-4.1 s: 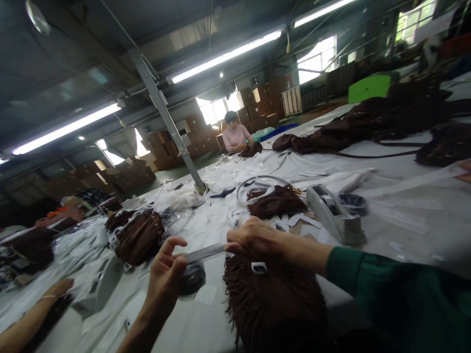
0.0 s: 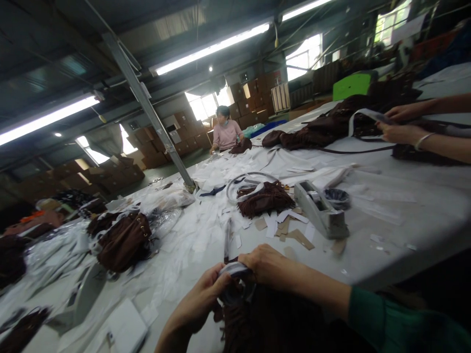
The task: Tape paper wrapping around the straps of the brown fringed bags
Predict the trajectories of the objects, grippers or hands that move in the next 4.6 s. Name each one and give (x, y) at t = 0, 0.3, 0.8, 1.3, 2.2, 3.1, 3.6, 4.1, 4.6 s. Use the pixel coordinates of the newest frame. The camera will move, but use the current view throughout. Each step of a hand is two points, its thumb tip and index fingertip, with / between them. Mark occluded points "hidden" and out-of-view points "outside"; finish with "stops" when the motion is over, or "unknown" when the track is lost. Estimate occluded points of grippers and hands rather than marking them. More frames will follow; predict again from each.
long paper-wrapped strap: (235, 281) (237, 280) (233, 283) (233, 282) (240, 296) (244, 307) (242, 318) (245, 317) (247, 315)
left hand: (231, 271)/(238, 276) (238, 281)/(237, 274) (220, 270)/(223, 288) (222, 268)/(225, 282) (231, 278)/(232, 295) (232, 286)/(234, 308) (232, 295)/(233, 318) (236, 294)/(236, 317) (237, 296)/(236, 317)
right hand: (241, 273)/(243, 267) (241, 273)/(244, 268) (240, 255)/(250, 261) (237, 256)/(232, 259) (244, 269)/(244, 261) (308, 253)/(296, 249) unknown

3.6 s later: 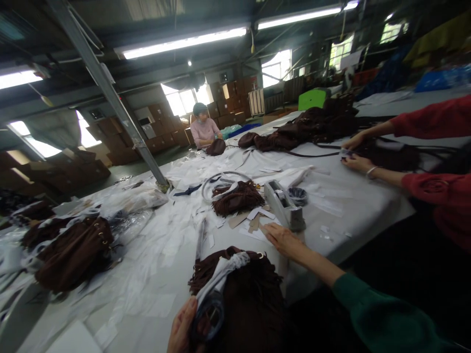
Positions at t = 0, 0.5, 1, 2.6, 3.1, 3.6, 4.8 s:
long paper-wrapped strap: (208, 316) (211, 313) (213, 311) (220, 315) (222, 310) (229, 304) hidden
left hand: (199, 294)/(199, 317) (203, 292)/(203, 315) (204, 294)/(203, 316) (215, 315)/(222, 311) (219, 315)/(184, 284) (229, 315)/(227, 289) unknown

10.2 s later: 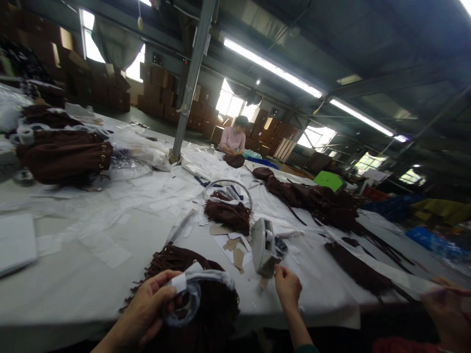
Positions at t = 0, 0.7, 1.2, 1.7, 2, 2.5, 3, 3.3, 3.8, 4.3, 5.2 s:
brown fringed bag: (190, 299) (190, 299) (190, 299) (190, 299) (190, 299) (190, 299) (190, 299) (185, 300) (188, 281) (194, 272) (194, 272)
long paper-wrapped strap: (182, 301) (185, 306) (181, 311) (174, 308) (175, 305) (178, 305) (186, 304) (187, 289) (222, 243) (221, 234) (206, 212)
short paper-wrapped strap: (182, 227) (182, 227) (182, 227) (182, 227) (182, 227) (182, 227) (182, 227) (182, 227) (182, 227) (194, 205) (190, 231)
white and brown paper strip: (179, 283) (185, 289) (188, 300) (184, 296) (184, 293) (182, 293) (189, 294) (186, 285) hidden hidden hidden
left hand: (181, 282)/(184, 274) (190, 291)/(191, 281) (187, 317)/(195, 294) (180, 309)/(186, 289) (185, 303)/(186, 286) (182, 290)/(185, 284) (188, 294)/(192, 289) (193, 291)/(192, 281) (188, 224)/(183, 217) (185, 219)/(191, 216) (179, 225)/(181, 227)
right hand: (276, 265)/(273, 271) (221, 298)/(220, 307) (185, 302)/(186, 324) (184, 310)/(181, 316) (185, 308)/(193, 301) (187, 301)/(194, 312) (192, 299)/(190, 281) (193, 283)/(187, 275) (227, 239)/(229, 231) (225, 232)/(229, 224) (210, 223)/(208, 223)

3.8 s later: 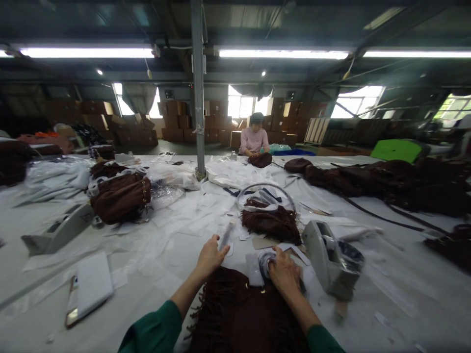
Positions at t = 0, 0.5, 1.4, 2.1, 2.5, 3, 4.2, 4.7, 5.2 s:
brown fringed bag: (241, 314) (245, 309) (245, 309) (244, 282) (232, 289) stops
long paper-wrapped strap: (269, 265) (266, 261) (254, 236) stops
short paper-wrapped strap: (226, 235) (228, 224) (231, 256) (221, 237) (214, 240) (220, 234) (219, 224) (224, 226) (226, 234)
left hand: (227, 247)/(220, 239) (222, 241)/(227, 237) (217, 252)/(220, 252) (213, 240)/(213, 244) (206, 241)/(205, 243) (212, 226)/(212, 236) (212, 224)/(209, 236) (213, 221)/(219, 227) (218, 235)/(218, 224)
right hand: (275, 258)/(275, 248) (270, 252)/(272, 242) (250, 243)/(248, 243) (233, 226)/(235, 225) (225, 226)/(220, 229) (216, 228)/(217, 227) (219, 235)/(212, 233) (216, 229)/(218, 235) (221, 233)/(224, 233)

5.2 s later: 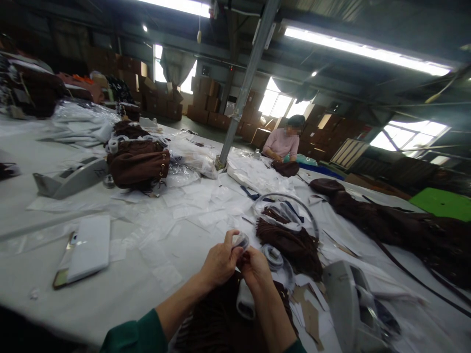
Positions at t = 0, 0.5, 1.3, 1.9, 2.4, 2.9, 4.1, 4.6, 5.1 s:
short paper-wrapped strap: (240, 242) (245, 247) (246, 251) (245, 246) (243, 258) (245, 264) (241, 270) (243, 267) (244, 265)
brown paper strip: hidden hidden hidden hidden hidden hidden (321, 337) (301, 317) (278, 295)
left hand: (239, 248)/(239, 233) (244, 253)/(243, 251) (249, 257)/(240, 258) (250, 246)/(247, 264) (244, 259)/(246, 264) (247, 263)/(244, 268) (242, 269)/(235, 276) unknown
right hand: (240, 245)/(243, 245) (245, 248)/(246, 248) (248, 236)/(242, 250) (247, 228)/(244, 246) (249, 233)/(242, 253) (258, 241)/(247, 253) outside/(353, 352) unknown

